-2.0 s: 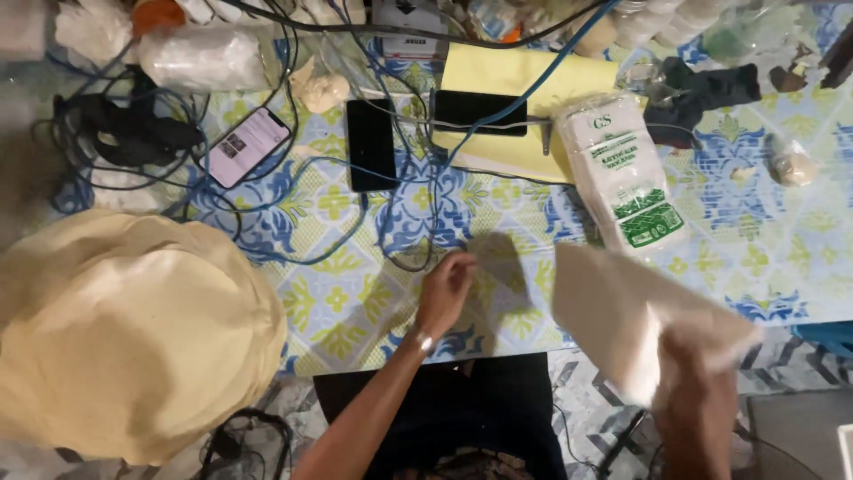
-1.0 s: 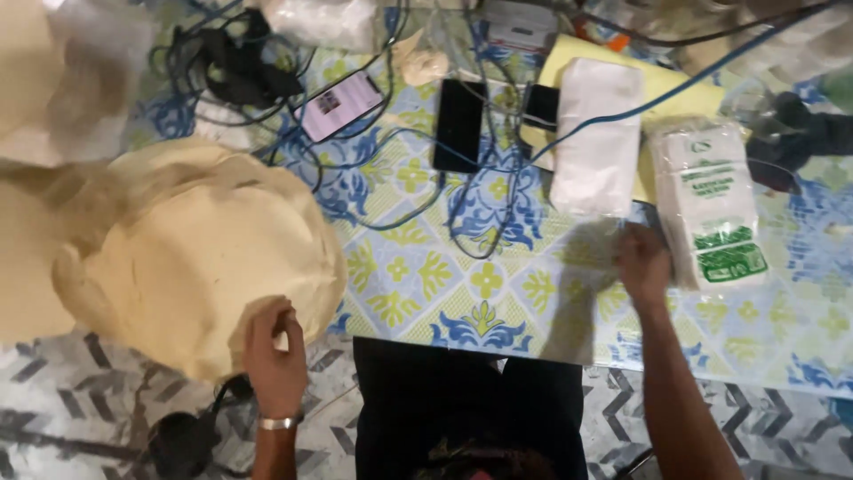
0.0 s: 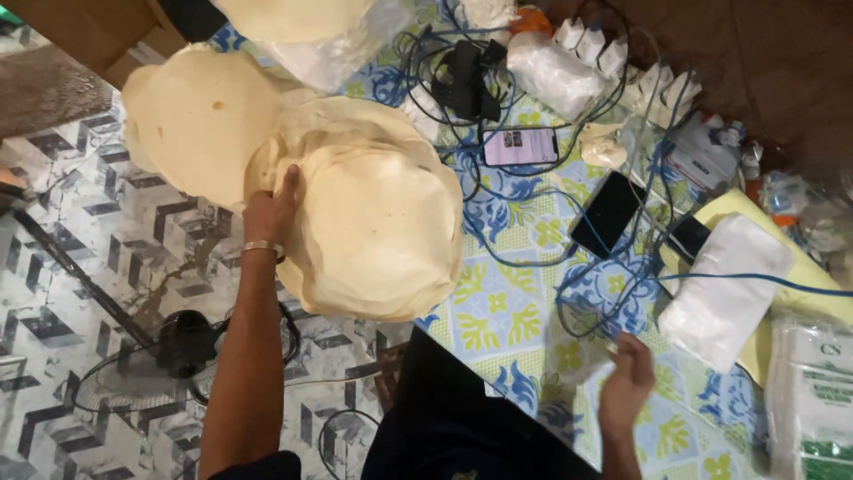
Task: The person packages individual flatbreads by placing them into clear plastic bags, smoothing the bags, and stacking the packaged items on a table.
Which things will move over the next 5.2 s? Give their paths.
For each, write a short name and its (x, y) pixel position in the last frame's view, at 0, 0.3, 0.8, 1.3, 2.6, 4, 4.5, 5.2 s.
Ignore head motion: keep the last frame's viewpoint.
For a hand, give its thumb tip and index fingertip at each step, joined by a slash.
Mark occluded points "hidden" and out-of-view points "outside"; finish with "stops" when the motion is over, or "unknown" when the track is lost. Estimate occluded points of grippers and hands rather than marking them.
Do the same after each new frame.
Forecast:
stack of flatbreads: (373, 220) (375, 227) (377, 241) (367, 254) (593, 435) outside stops
left hand: (292, 171)/(273, 199) (302, 202)/(297, 194) (322, 252)/(352, 248) (280, 276)/(313, 263) outside/(545, 460) (596, 311)/(621, 298) (632, 332)/(641, 324) outside/(709, 447)
right hand: (625, 357)/(621, 340) (496, 288)/(494, 278) (463, 228)/(452, 246) (442, 221)/(442, 229) outside (694, 373)/(730, 375) (780, 414)/(768, 405) (734, 475)/(730, 463)

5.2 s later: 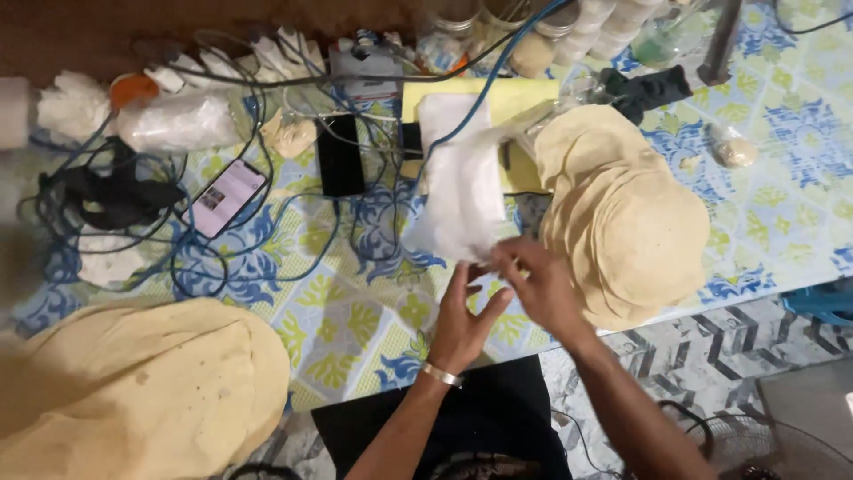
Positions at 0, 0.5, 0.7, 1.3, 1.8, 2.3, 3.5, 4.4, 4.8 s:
clear plastic bag: (450, 220) (362, 246) (358, 276) (391, 324) (406, 332) (396, 271) (400, 300) (417, 298) (420, 306)
clear plastic bag: hidden hidden hidden (624, 244) (501, 283) (598, 374) (495, 328) (505, 333) (489, 316)
clear plastic bag: hidden (492, 183) (519, 145) (534, 146) stops
left hand: (503, 293)/(482, 257) (307, 310)/(303, 309) (305, 315)/(299, 317) (333, 325)/(338, 314) (354, 336)/(366, 337) (394, 268)/(408, 257) (358, 232)/(357, 225) (457, 177)/(455, 168) (384, 318)/(370, 288)
right hand: (508, 257)/(503, 251) (549, 169)/(553, 178) (562, 141)/(565, 132) (674, 231)/(684, 229) (564, 281)/(554, 274) (586, 304)/(568, 283) (473, 279)/(465, 271) (494, 274)/(487, 267) (492, 257)/(490, 234)

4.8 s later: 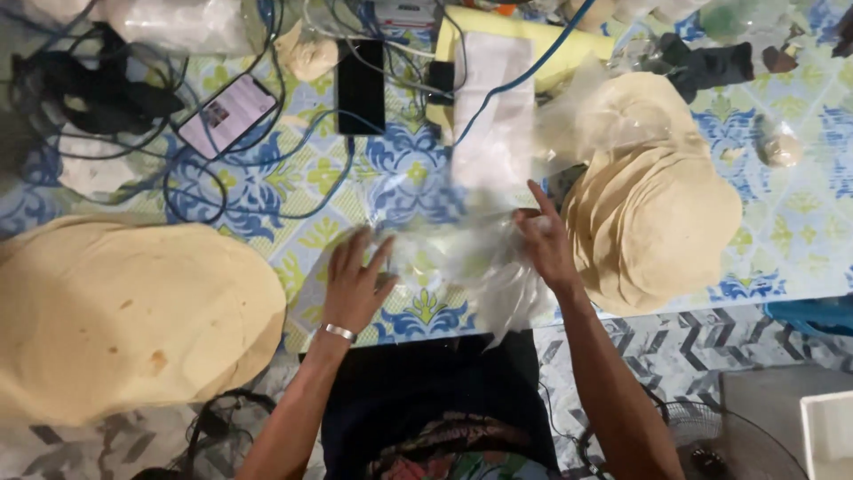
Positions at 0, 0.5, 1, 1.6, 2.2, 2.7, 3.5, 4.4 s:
clear plastic bag: (433, 263) (413, 252) (427, 250) (422, 253) (422, 253) (422, 253) hidden hidden
clear plastic bag: (509, 287) (502, 342) (508, 365) (551, 366) (654, 338) (589, 331) (495, 321) (458, 332)
clear plastic bag: hidden hidden hidden hidden hidden hidden (518, 330) (565, 367)
round flatbread: (682, 224) (682, 224) (682, 224) (682, 224) (716, 219) (587, 234) (408, 254) (407, 249)
left hand: (397, 274)/(386, 240) (360, 262)/(347, 253) (411, 276)/(396, 234) (389, 294)/(370, 229) (453, 318)/(448, 277) (473, 336)/(468, 304) (358, 290)/(341, 276) (398, 339)/(420, 309)
right hand: (525, 225)/(524, 197) (488, 269)/(485, 261) (485, 307)/(483, 270) (529, 297)/(534, 260) (660, 258)/(669, 248) unknown

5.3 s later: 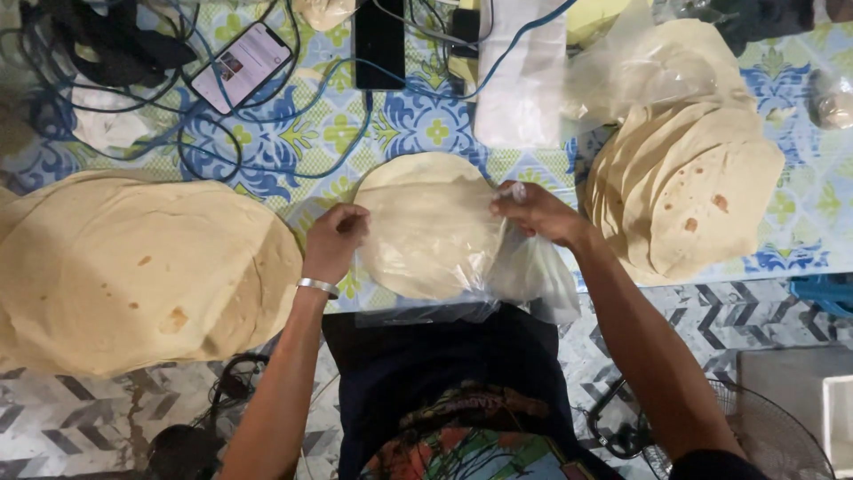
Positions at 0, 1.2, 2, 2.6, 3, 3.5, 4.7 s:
clear plastic bag: (426, 253) (434, 237) (426, 231) (426, 231) (426, 231) (426, 231) hidden
clear plastic bag: (536, 273) (538, 366) (535, 365) (666, 331) (703, 339) (726, 339) (525, 323)
round flatbread with brown spots: (716, 204) (716, 204) (716, 204) (741, 203) (753, 230) outside (426, 232)
left hand: (367, 224)/(367, 220) (455, 265)/(437, 218) (450, 272)/(430, 221) (436, 293)/(437, 275) (472, 307)/(475, 292) (463, 323)/(464, 307) (364, 253)/(352, 240)
right hand: (491, 208)/(492, 204) (495, 279)/(495, 286) (473, 287)/(486, 240) (693, 244)/(709, 242) (743, 249)/(760, 249) outside/(834, 273) (494, 234)/(501, 233)

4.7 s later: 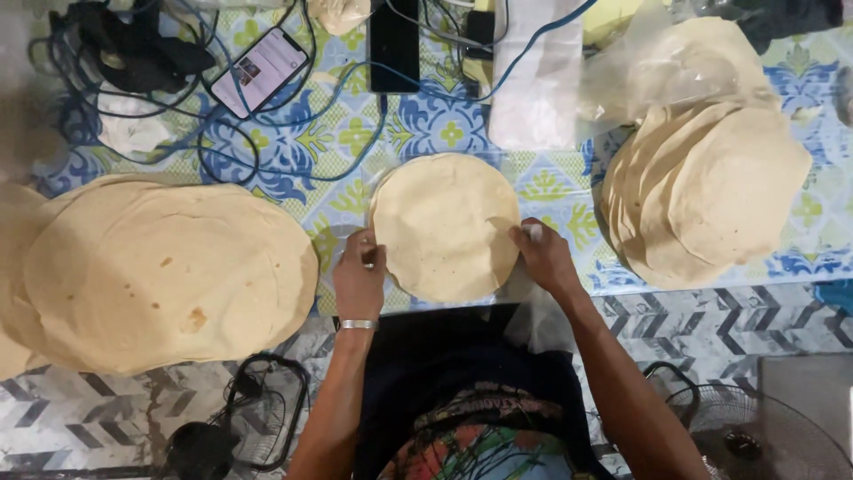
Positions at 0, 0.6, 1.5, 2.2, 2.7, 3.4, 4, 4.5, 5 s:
clear plastic bag: (544, 320) (550, 329) (486, 286) (446, 247) (442, 232) (452, 218) stops
round speckled flatbread: (740, 184) (740, 184) (740, 184) (740, 184) (740, 184) (740, 184) (757, 190) (785, 289) (460, 281)
left hand: (384, 248)/(372, 235) (544, 325)/(529, 280) (438, 306)/(436, 291) (384, 194)/(372, 169) (384, 172)/(367, 138) (444, 268)/(424, 219) (444, 276)/(430, 231) (485, 283)/(479, 253) (391, 270)/(392, 250)
right hand: (512, 231)/(519, 230) (538, 251)/(524, 252) (524, 246)/(506, 251) (508, 202)/(513, 205) (509, 191)/(516, 186) (463, 240)/(484, 190) (737, 228)/(744, 217) outside/(833, 257) (521, 245)/(505, 237)

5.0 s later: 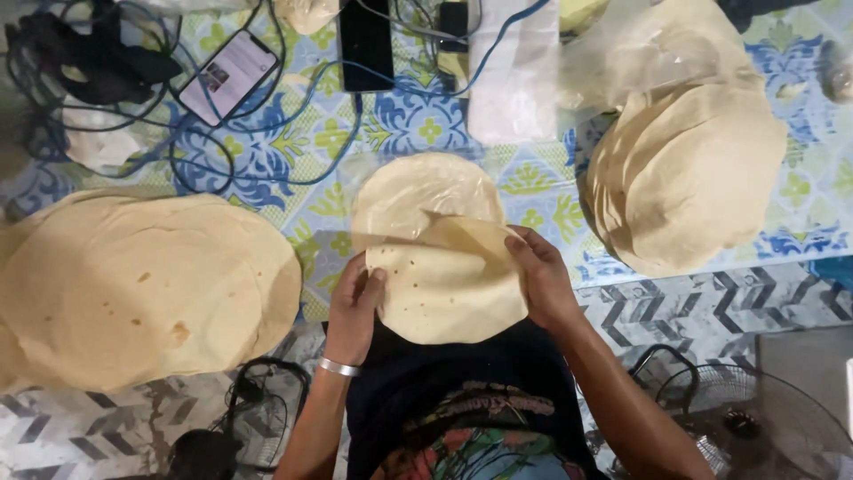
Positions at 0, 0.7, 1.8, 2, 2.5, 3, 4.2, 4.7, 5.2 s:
clear plastic bag: (629, 60) (629, 60) (471, 347) (442, 341) (430, 305) (431, 255) (454, 226) stops
round speckled flatbread: (446, 280) (431, 224) stops
round flatbread: (709, 173) (709, 173) (709, 173) (709, 173) (709, 173) (709, 173) (709, 173) (746, 191) outside
left hand: (379, 272)/(380, 251) (366, 256)/(351, 224) (456, 343)/(456, 319) (412, 298)/(405, 275) (386, 253)/(372, 230) (355, 221)/(344, 185) (359, 273)/(358, 253) unknown
right hand: (510, 238)/(494, 230) (502, 201)/(520, 203) (553, 381)/(518, 306) (507, 307)/(493, 294) (470, 258)/(457, 245) (495, 188)/(497, 184) (649, 217)/(677, 208) (655, 229)/(667, 218) outside

